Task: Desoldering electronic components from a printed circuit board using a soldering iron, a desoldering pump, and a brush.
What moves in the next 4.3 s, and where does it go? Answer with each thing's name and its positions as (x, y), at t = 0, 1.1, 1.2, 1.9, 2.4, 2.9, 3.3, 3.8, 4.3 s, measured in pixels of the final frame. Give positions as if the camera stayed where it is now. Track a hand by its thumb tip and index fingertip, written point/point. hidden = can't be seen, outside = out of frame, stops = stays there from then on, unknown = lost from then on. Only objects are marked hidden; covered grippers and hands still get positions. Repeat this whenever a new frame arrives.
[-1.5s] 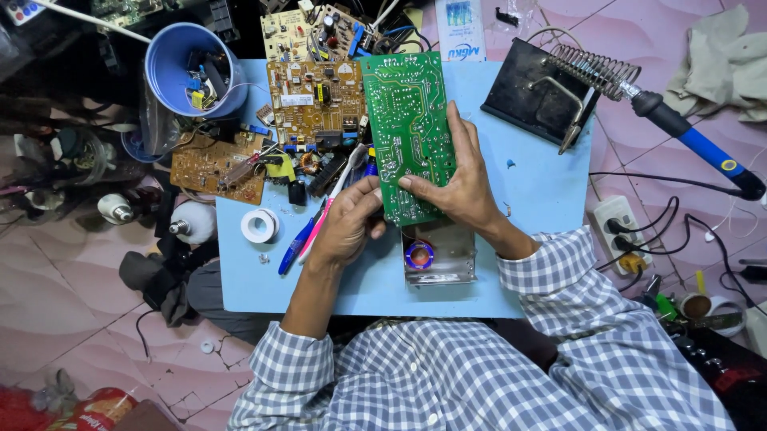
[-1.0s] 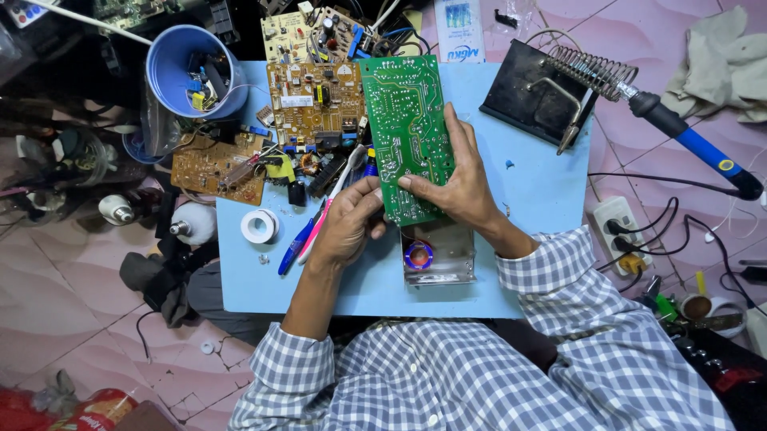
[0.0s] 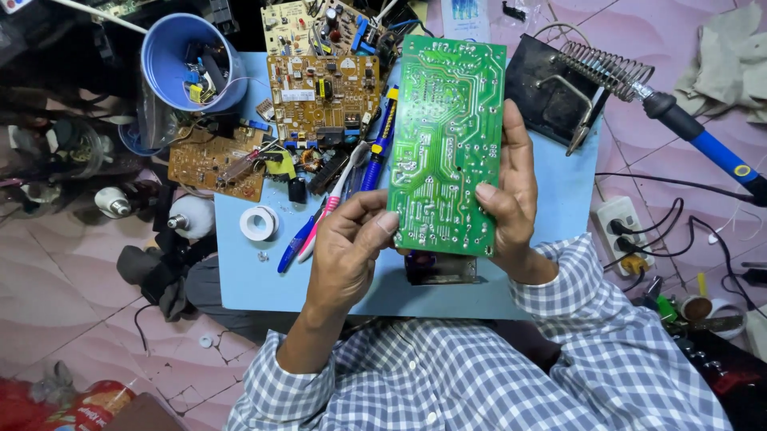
green printed circuit board: (447, 145) (448, 143) (435, 136) (422, 140) (420, 142) (431, 148) (433, 148) (433, 151) (434, 155)
left hand: (391, 214)/(403, 195) (406, 239)/(407, 211) (397, 227)/(398, 201) (403, 209)/(397, 194) (387, 204)/(393, 190) (379, 200)/(390, 188) (388, 203)/(398, 193) (386, 207)/(396, 198) (387, 212)/(397, 202)
right hand: (479, 190)/(512, 105) (481, 201)/(512, 106) (461, 191)/(495, 93) (415, 163)/(457, 101) (405, 167)/(432, 110) (418, 175)/(424, 129) (407, 192)/(428, 126) (413, 204)/(413, 178) (473, 204)/(479, 179)

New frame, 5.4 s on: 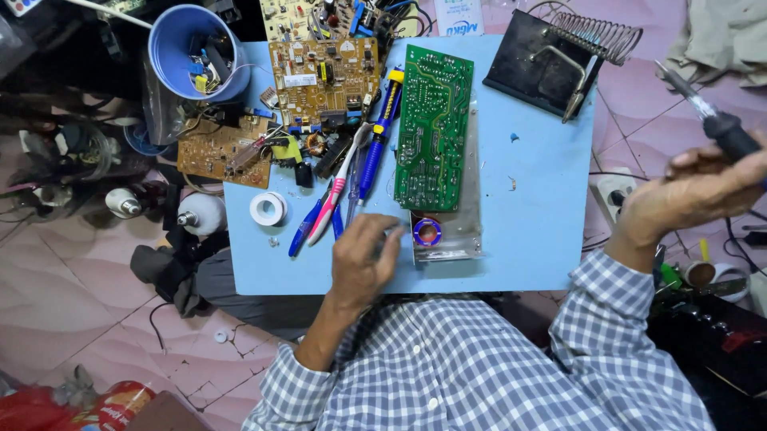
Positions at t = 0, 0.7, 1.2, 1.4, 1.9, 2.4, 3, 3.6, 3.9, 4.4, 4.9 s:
green printed circuit board: (434, 129) (439, 129) (443, 128) (443, 128) (443, 128) (443, 128) (441, 129) (443, 129) (435, 127) (438, 141) (464, 188)
blue and black soldering iron: (731, 136) (478, 163) (472, 155) (478, 143) (469, 146) (472, 143) (475, 139) (484, 138) (484, 140) (494, 144) (491, 154)
small purple solder spool: (427, 231) (427, 231) (427, 231) (427, 231) (427, 231) (445, 225) (428, 222) (407, 219) (395, 218) stops
left hand: (400, 231)/(398, 225) (395, 192)/(391, 177) (377, 192)/(385, 180) (374, 194)/(384, 183) (428, 220)/(422, 209) (456, 236)/(444, 237) (438, 208)/(404, 180) (434, 207)/(436, 178) (423, 209)/(403, 172) (359, 187)/(357, 175) (390, 172)/(384, 149)
right hand: (761, 168)/(746, 138) (462, 186)/(463, 179) (468, 179)/(459, 159) (471, 170)/(462, 148) (462, 178)/(454, 148) (461, 178)/(455, 146) (469, 174)/(461, 140) (475, 182)/(468, 142) (478, 188)/(473, 145) (482, 207)/(486, 159) (479, 215)/(481, 167)

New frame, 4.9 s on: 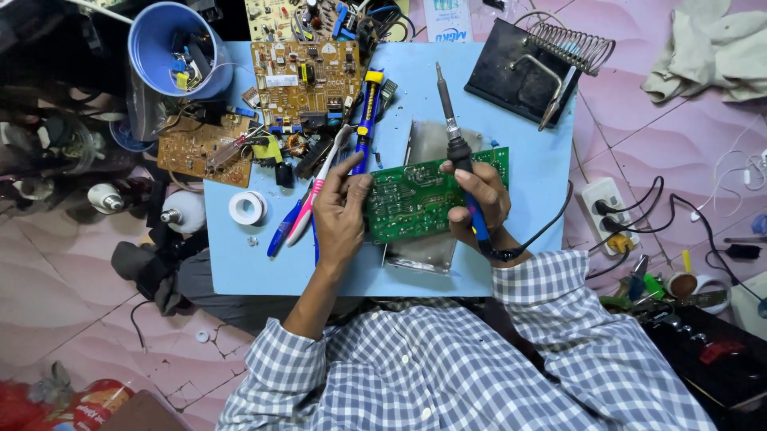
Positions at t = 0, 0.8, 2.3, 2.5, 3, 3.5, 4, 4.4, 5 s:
green printed circuit board: (436, 195) (444, 174) (448, 174) (444, 170) (435, 172) (434, 173) (443, 187) (446, 208) (444, 212)
blue and black soldering iron: (463, 163) (452, 138) (444, 110) (450, 102) (435, 107) (443, 111) (477, 120) (514, 173) (518, 184)
left hand: (366, 177)/(361, 154) (403, 226)/(354, 190) (387, 173)/(382, 162) (381, 175)/(376, 166) (367, 175)/(373, 168) (369, 179)/(378, 171) (387, 208)/(392, 196) (398, 249)/(399, 241) (403, 260)/(405, 253)
right hand: (452, 223)/(455, 176) (446, 176)/(444, 134) (433, 139)/(431, 110) (434, 129)/(435, 102) (419, 139)/(420, 108) (427, 143)/(432, 109) (455, 168)/(467, 130) (485, 228)/(511, 189) (498, 232)/(524, 207)

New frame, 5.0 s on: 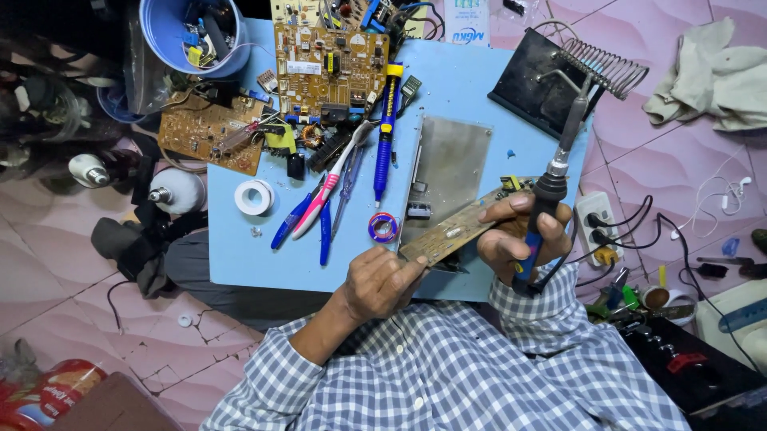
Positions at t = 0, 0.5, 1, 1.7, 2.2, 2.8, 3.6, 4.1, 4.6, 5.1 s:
green printed circuit board: (470, 223) (478, 223) (478, 224) (472, 216) (458, 192) (443, 191) (443, 193) (443, 193) (445, 193) (446, 187)
blue and black soldering iron: (546, 201) (564, 203) (566, 203) (502, 158) (468, 113) (464, 132) (479, 144) (486, 146) (500, 154) (501, 161)
left hand: (424, 267)/(426, 260) (430, 271)/(430, 258) (429, 278)/(429, 268) (414, 248)/(432, 228) (383, 199)/(402, 189) (374, 176)/(391, 170) (323, 212)/(337, 197) (350, 174)/(354, 173) (389, 182)/(388, 183) (382, 187)/(387, 181)
right hand: (520, 246)/(551, 225) (535, 256)/(563, 227) (536, 254)/(563, 216) (468, 217)/(495, 169) (448, 153)/(464, 112) (470, 167)/(457, 127) (486, 146)/(483, 135) (488, 141)/(484, 135) (502, 138)/(497, 145) (513, 141)/(498, 153)

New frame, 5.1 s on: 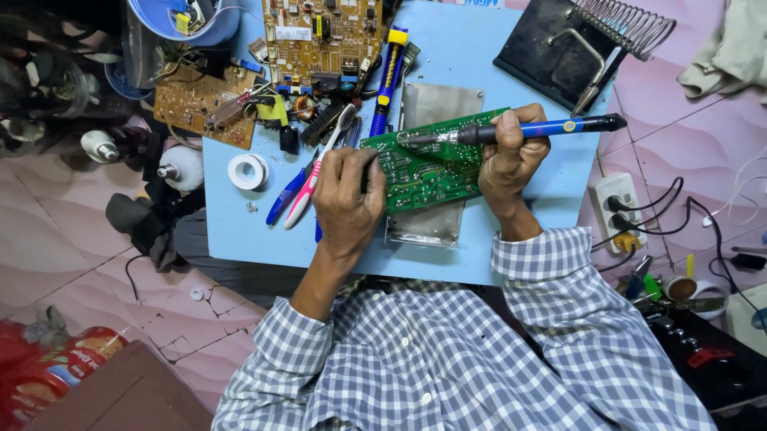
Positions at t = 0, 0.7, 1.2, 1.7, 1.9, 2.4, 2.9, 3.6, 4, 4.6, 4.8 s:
blue and yellow desoldering pump: (385, 98) (385, 98) (385, 98) (385, 98) (385, 98) (385, 98) (385, 98) (385, 98) (388, 95) (213, 70) (204, 113)
left hand: (371, 161)/(375, 155) (372, 160)/(376, 155) (371, 161)/(375, 156) (371, 160)/(378, 155) (371, 161)/(378, 156) (362, 159)/(371, 148) (362, 161)/(368, 152) (344, 138)/(350, 116) (384, 109)/(375, 105) (252, 80)/(209, 60) (238, 119)/(221, 95)

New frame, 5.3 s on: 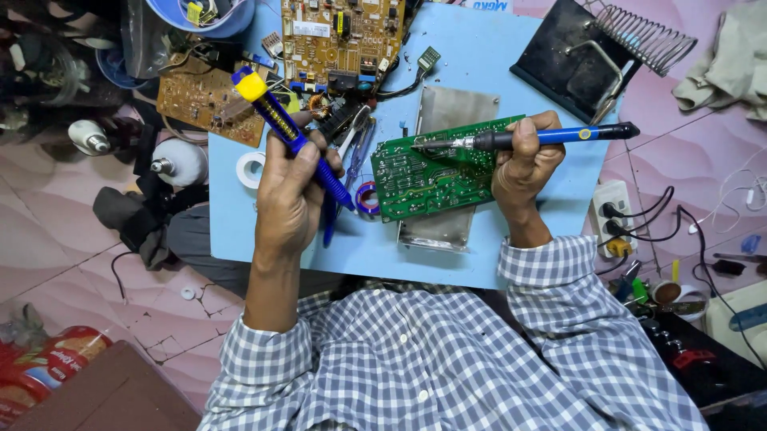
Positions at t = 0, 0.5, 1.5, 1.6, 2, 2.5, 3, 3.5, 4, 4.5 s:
blue and yellow desoldering pump: (296, 141) (272, 146) (318, 137) (321, 137) (335, 140) (336, 148) (350, 149) (355, 151) (261, 156) (260, 144)
left hand: (311, 148)/(305, 116) (188, 141)/(291, 151) (329, 125)/(325, 119) (333, 127)/(328, 119) (356, 128)/(348, 121) (355, 134)/(351, 131) (380, 134)/(373, 134) (390, 137)/(380, 135) (179, 193)/(280, 158) (265, 140)/(259, 114)

